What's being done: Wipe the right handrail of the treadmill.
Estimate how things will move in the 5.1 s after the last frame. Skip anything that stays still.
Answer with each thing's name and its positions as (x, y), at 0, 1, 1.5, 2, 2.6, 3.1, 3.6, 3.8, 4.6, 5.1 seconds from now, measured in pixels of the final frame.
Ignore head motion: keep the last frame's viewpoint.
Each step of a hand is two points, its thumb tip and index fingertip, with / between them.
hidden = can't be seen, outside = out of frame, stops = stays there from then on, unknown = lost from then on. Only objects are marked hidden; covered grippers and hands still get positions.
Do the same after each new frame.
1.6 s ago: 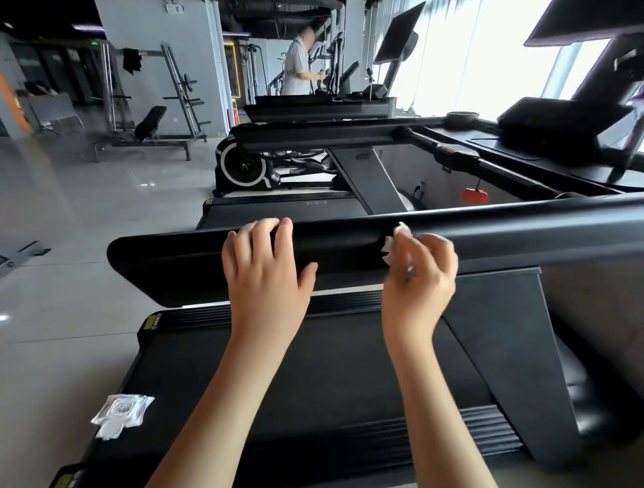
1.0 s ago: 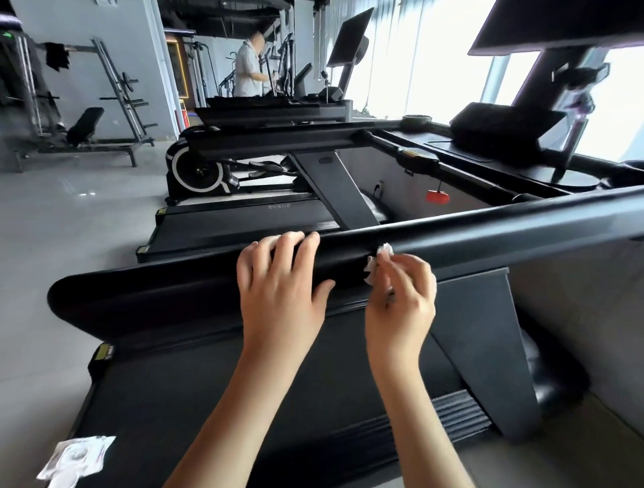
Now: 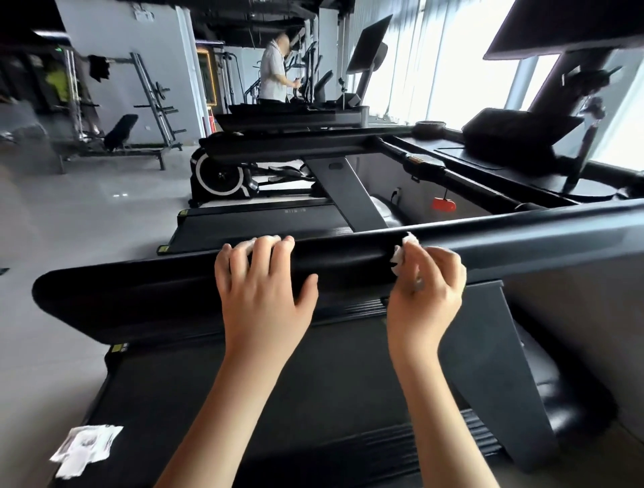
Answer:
crumpled white wet wipe: (404, 252) (432, 264) (440, 258) (439, 264) (459, 268) (468, 241) (504, 256) (479, 259) (498, 243) (514, 250)
left hand: (309, 273)/(285, 244) (341, 279)/(335, 237) (360, 275)/(355, 235) (363, 272)/(355, 234) (371, 274)/(350, 239) (421, 263)/(401, 228) (416, 262)/(402, 228) (414, 260)/(401, 227) (419, 255)/(400, 227) (429, 255)/(399, 231)
right hand: (412, 250)/(407, 243) (443, 259)/(434, 262) (449, 255)/(440, 250) (447, 258)/(438, 259) (469, 268)/(460, 268) (483, 239)/(467, 228) (517, 253)/(505, 260) (485, 255)/(475, 260) (508, 240)/(498, 235) (526, 251)/(516, 249)

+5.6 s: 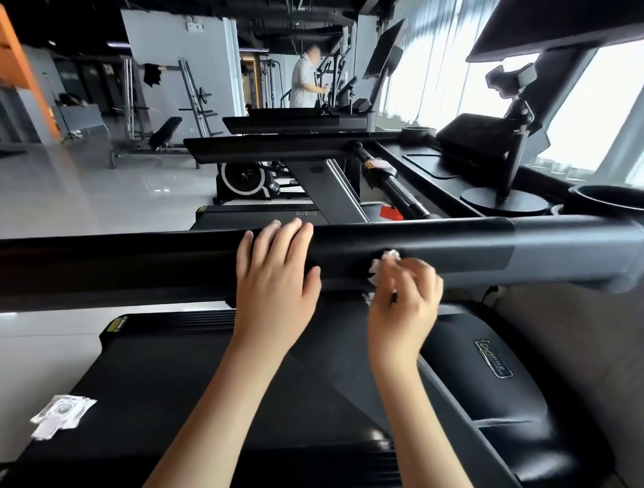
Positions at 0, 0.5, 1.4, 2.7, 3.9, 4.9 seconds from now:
crumpled white wet wipe: (383, 265) (384, 258) (447, 243) (457, 269) (490, 272) (515, 227)
left hand: (310, 266)/(302, 227) (319, 255)/(307, 225) (367, 258)/(357, 223) (394, 256)/(385, 222) (456, 246)/(444, 219) (465, 243)/(448, 223)
right hand: (394, 265)/(387, 260) (394, 258)/(387, 253) (459, 249)/(452, 232) (469, 268)/(458, 269) (503, 272)/(491, 270) (523, 229)/(511, 220)

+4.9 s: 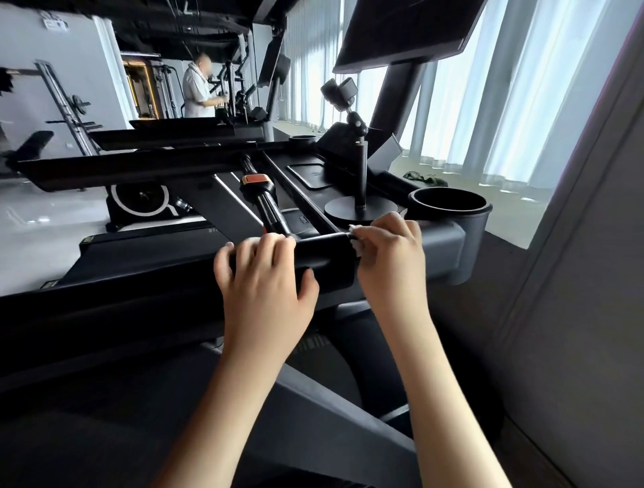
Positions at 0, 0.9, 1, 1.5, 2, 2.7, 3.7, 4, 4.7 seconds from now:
crumpled white wet wipe: (356, 241) (408, 262) (400, 275) (396, 246) (408, 227) (429, 255) (448, 230) (460, 234) (450, 263)
left hand: (303, 268)/(288, 248) (331, 265)/(322, 240) (331, 264)/(322, 239) (331, 264)/(322, 237) (326, 266)/(320, 237) (326, 266)/(319, 238) (384, 254)/(378, 227) stops
right hand: (362, 243)/(352, 235) (421, 257)/(411, 264) (410, 268)/(401, 277) (403, 249)/(396, 234) (417, 223)/(409, 219) (442, 251)/(432, 255) (457, 229)/(450, 220) (472, 234)/(463, 223) (460, 259)/(451, 261)

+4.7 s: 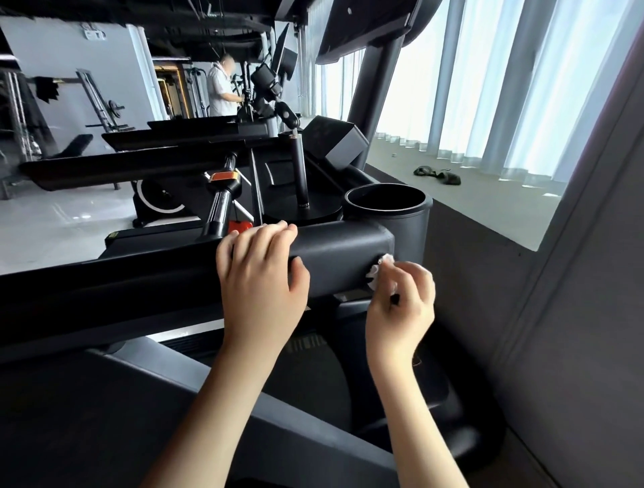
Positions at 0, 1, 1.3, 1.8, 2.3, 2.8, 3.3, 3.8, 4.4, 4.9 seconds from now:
crumpled white wet wipe: (379, 271) (335, 258) (332, 227) (333, 241) (346, 278) (304, 286) (308, 223) (287, 243) (329, 273) (285, 293)
left hand: (291, 256)/(290, 231) (257, 258)/(250, 233) (257, 260)/(251, 232) (256, 259)/(251, 231) (253, 261)/(250, 230) (231, 260)/(216, 234) (229, 261)/(216, 235) stops
right hand: (390, 267)/(382, 268) (357, 265)/(344, 243) (342, 229)/(333, 224) (347, 236)/(340, 228) (356, 288)/(348, 280) (316, 285)/(307, 280) (320, 221)/(314, 230) (300, 243)/(287, 236) (338, 275)/(330, 272) (297, 292)/(289, 293)

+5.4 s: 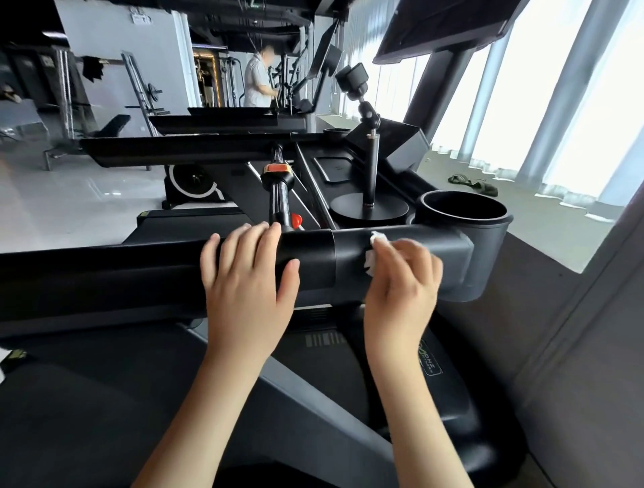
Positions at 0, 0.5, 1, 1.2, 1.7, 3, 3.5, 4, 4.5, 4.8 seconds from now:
crumpled white wet wipe: (373, 252) (329, 235) (369, 248) (353, 273) (358, 292) (310, 237) (286, 285) (298, 270) (236, 244) (236, 249)
left hand: (286, 256)/(270, 228) (285, 257)/(270, 227) (286, 258)/(270, 226) (286, 260)/(272, 227) (270, 259)/(264, 227) (236, 268)/(229, 231) (198, 260)/(188, 237) stops
right hand: (387, 253)/(379, 238) (335, 230)/(324, 235) (384, 246)/(373, 234) (367, 270)/(356, 263) (366, 288)/(359, 290) (319, 229)/(313, 229) (295, 282)/(292, 280) (308, 272)/(305, 261) (244, 235)/(236, 241) (247, 244)/(238, 242)

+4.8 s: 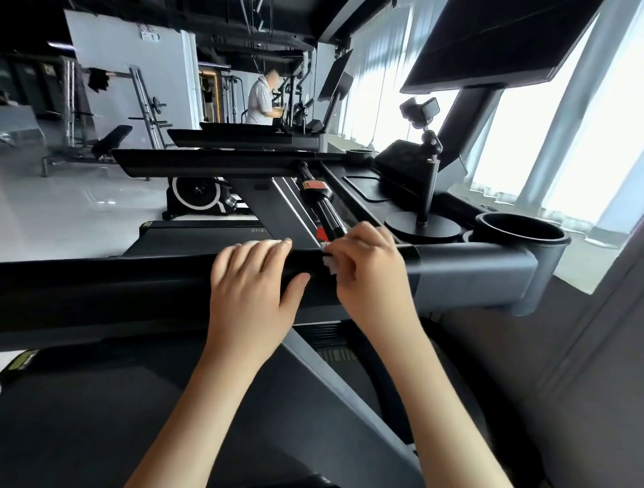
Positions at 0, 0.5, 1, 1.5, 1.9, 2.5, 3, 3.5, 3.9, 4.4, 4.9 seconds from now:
crumpled white wet wipe: (329, 260) (359, 292) (341, 300) (305, 249) (308, 255) (302, 299) (277, 289) (237, 254) (240, 264) (260, 304) (234, 305)
left hand: (299, 269)/(281, 246) (300, 269)/(282, 246) (257, 275)/(231, 245) (252, 276)/(231, 247) (252, 277)/(231, 248) (209, 275)/(190, 244) (203, 279)/(187, 248) (202, 280)/(186, 247) (191, 278)/(171, 246) (171, 281)/(154, 250) (169, 283)/(156, 250)
right hand: (341, 255)/(330, 253) (374, 293)/(363, 288) (357, 303)/(346, 291) (316, 247)/(306, 246) (324, 251)/(311, 248) (319, 301)/(309, 295) (300, 295)/(284, 276) (245, 245)/(240, 254) (252, 257)/(243, 249) (283, 308)/(264, 296) (251, 303)/(239, 297)

